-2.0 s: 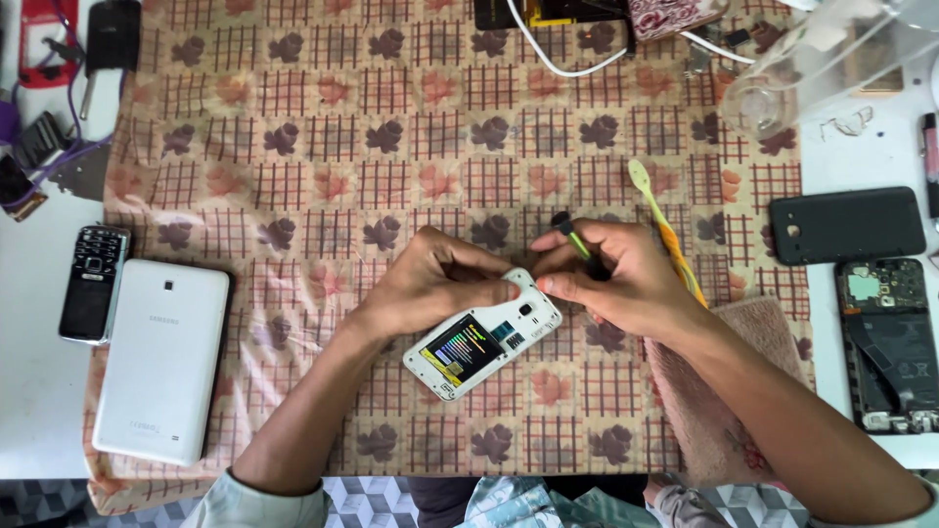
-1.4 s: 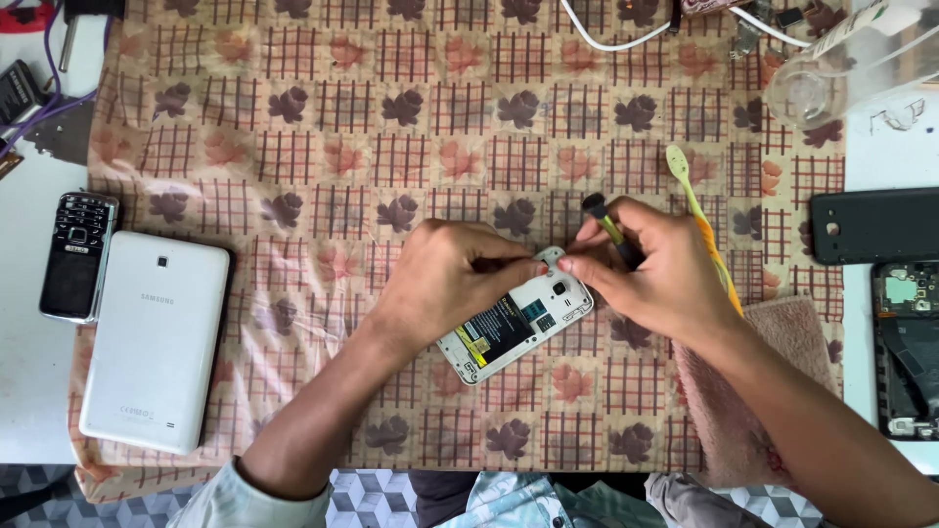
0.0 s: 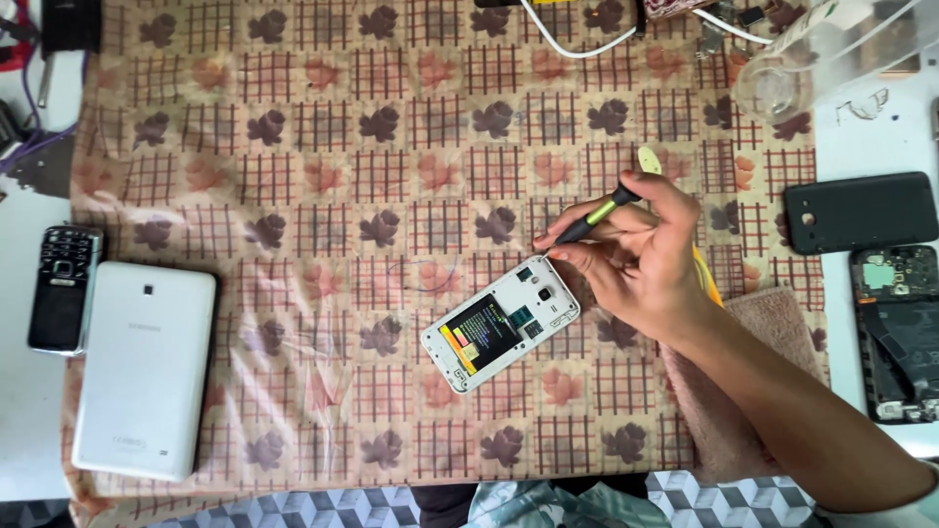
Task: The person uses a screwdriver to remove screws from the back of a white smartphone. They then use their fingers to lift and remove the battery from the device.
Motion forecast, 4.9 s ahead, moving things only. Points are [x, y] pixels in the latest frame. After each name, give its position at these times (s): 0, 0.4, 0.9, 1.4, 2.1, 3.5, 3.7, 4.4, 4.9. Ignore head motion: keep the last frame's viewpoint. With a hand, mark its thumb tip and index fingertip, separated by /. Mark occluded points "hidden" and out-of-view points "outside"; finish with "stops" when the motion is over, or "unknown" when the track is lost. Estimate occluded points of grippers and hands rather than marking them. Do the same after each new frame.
green and black screwdriver: [594, 217] [568, 232] [560, 236] [562, 219] [571, 222] [569, 217] [624, 174] [607, 198] [606, 199]
left hand: [601, 484]/[582, 458] [614, 526]/[590, 502] [614, 488]/[580, 475] [517, 271]/[521, 259] [518, 273]/[524, 270] [527, 272]/[527, 265] [525, 274]/[531, 261] [531, 276]/[536, 256] [529, 276]/[537, 256]
right hand: [565, 249]/[617, 188] [564, 251]/[588, 208] [540, 260]/[557, 226] [552, 252]/[580, 186] [553, 255]/[594, 184] [558, 249]/[593, 180] [601, 198]/[666, 126] [588, 220]/[648, 152] [589, 221]/[647, 151]

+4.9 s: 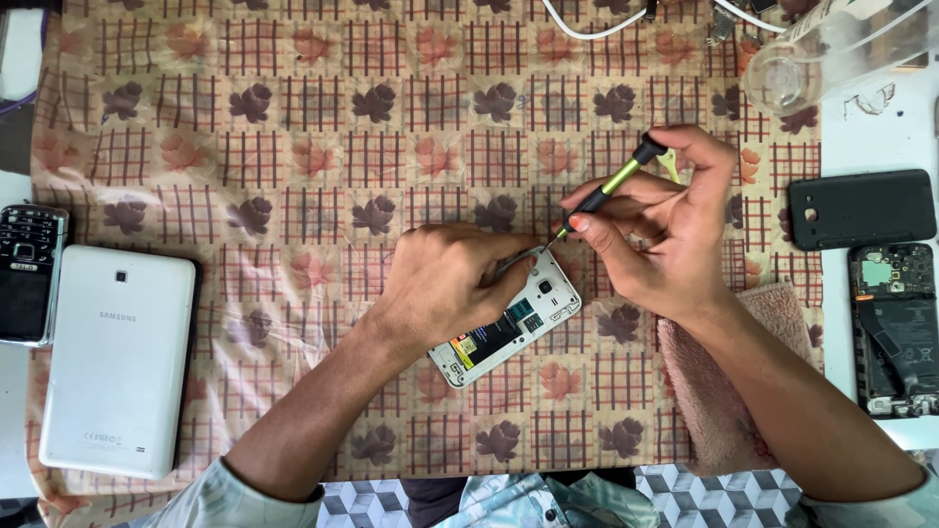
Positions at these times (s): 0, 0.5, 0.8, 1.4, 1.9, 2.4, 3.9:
green and black screwdriver: [607, 188] [605, 189] [608, 189] [614, 188] [613, 194] [607, 212] [588, 264]
left hand: [526, 264]/[533, 245] [527, 266]/[534, 243] [527, 265]/[533, 244] [534, 270]/[532, 254] [532, 271]/[527, 258] [527, 267]/[525, 251] [498, 313]/[498, 270]
right hand: [589, 210]/[652, 140] [586, 209]/[649, 143] [590, 207]/[655, 140] [595, 213]/[667, 151] [594, 219]/[664, 153] [570, 243]/[656, 180] [584, 287]/[631, 211]

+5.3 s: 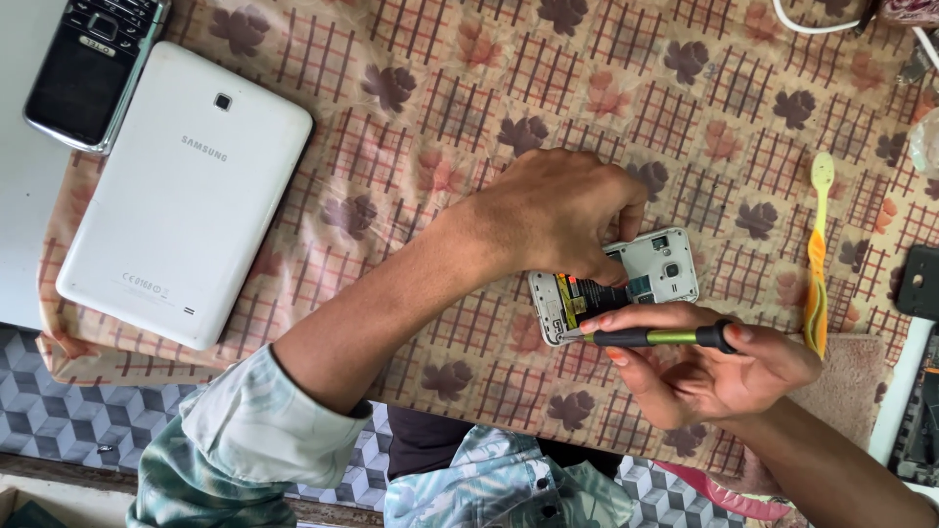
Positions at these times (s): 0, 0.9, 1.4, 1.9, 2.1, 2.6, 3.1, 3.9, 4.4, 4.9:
green and black screwdriver: [650, 337] [643, 346] [639, 365] [622, 371] [624, 372] [633, 363] [635, 366] [627, 385] [643, 343] [629, 363]
right hand: [715, 330]/[603, 329] [682, 346]/[586, 332] [693, 370]/[599, 347] [678, 379]/[590, 345] [667, 381]/[586, 341] [669, 375]/[591, 336] [699, 374]/[609, 341] [681, 400]/[586, 355] [702, 335]/[605, 339] [683, 371]/[590, 349]

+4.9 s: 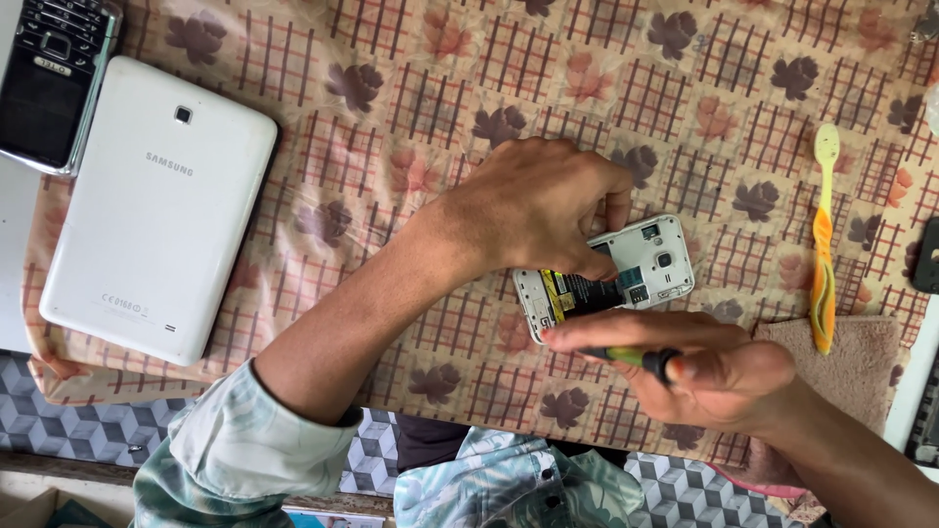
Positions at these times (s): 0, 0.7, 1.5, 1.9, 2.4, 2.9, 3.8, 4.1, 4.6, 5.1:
green and black screwdriver: [622, 355] [611, 385] [609, 362] [610, 364] [604, 371] [613, 352] [593, 366] [587, 374] [585, 351] [592, 330]
right hand: [676, 362]/[583, 341] [658, 419]/[573, 346] [666, 373]/[573, 350] [614, 389]/[599, 362] [640, 398]/[570, 348] [668, 354]/[589, 346] [632, 385]/[567, 349] [629, 404]/[552, 353] [570, 371]/[593, 380] [548, 349]/[650, 323]

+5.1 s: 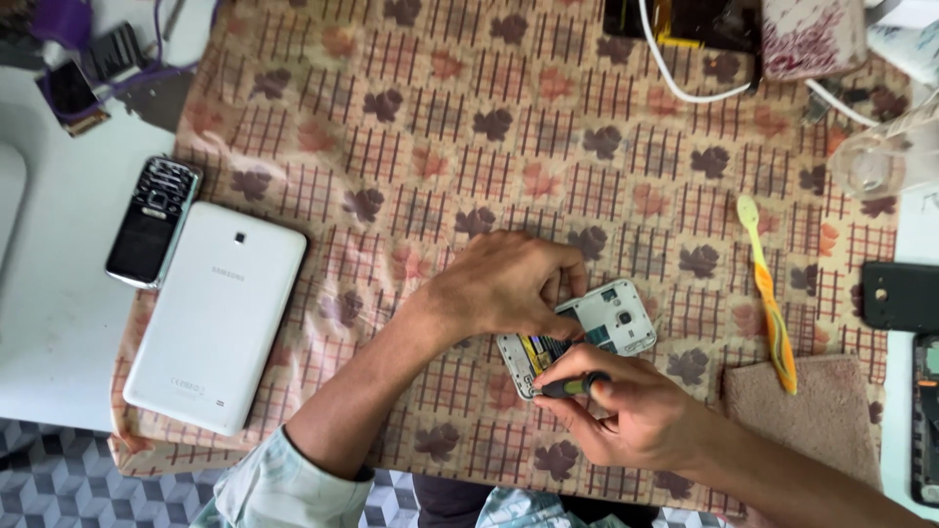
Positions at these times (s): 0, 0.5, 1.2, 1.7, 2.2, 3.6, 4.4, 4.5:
green and black screwdriver: [569, 387] [536, 427] [535, 397] [536, 408] [605, 353] [733, 215] [696, 241] [696, 241]
left hand: [562, 338]/[565, 300] [552, 337]/[556, 299] [554, 340]/[556, 300] [555, 342]/[557, 305] [553, 336]/[555, 299] [577, 285]/[581, 244] [583, 290]/[587, 277] [583, 289]/[587, 275]
right hand: [541, 409]/[603, 375] [540, 437]/[547, 454] [557, 413]/[542, 411] [534, 424]/[523, 423] [576, 359]/[639, 336] [711, 216]/[807, 174] [670, 257]/[754, 210] [671, 258]/[754, 213]

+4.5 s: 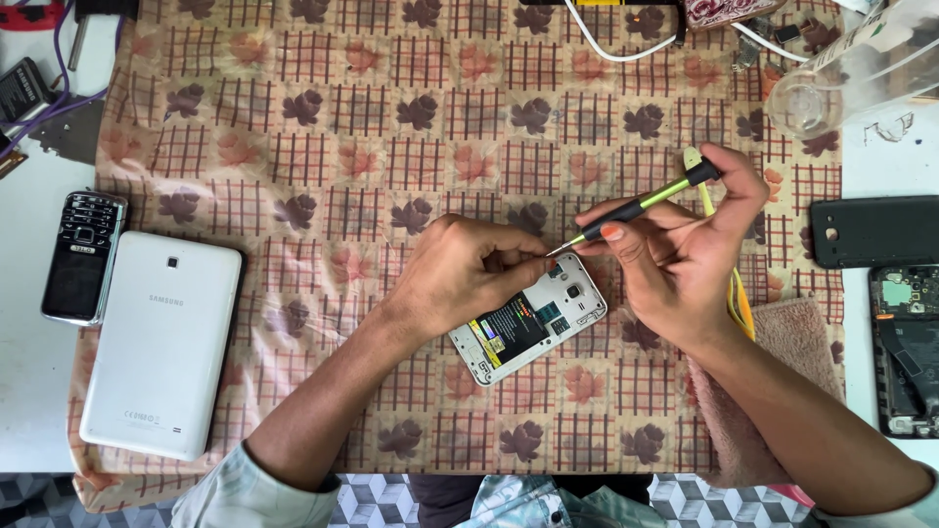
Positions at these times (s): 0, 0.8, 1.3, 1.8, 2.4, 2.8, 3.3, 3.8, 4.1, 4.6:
green and black screwdriver: [637, 204] [617, 243] [640, 225] [643, 229] [636, 234] [635, 238] [635, 239] [657, 231] [651, 242] [646, 245]
left hand: [537, 267]/[541, 253] [533, 271]/[537, 264] [533, 260]/[540, 249] [537, 265]/[539, 257] [533, 273]/[538, 251] [516, 293]/[513, 263] [526, 283]/[526, 264] [536, 290]/[541, 271] stops
right hand: [615, 225]/[689, 168] [590, 265]/[658, 224] [604, 251]/[692, 195] [608, 253]/[700, 200] [603, 259]/[685, 210] [606, 267]/[690, 208] [613, 259]/[691, 199] [626, 255]/[700, 207] [618, 266]/[684, 216] [617, 263]/[679, 219]

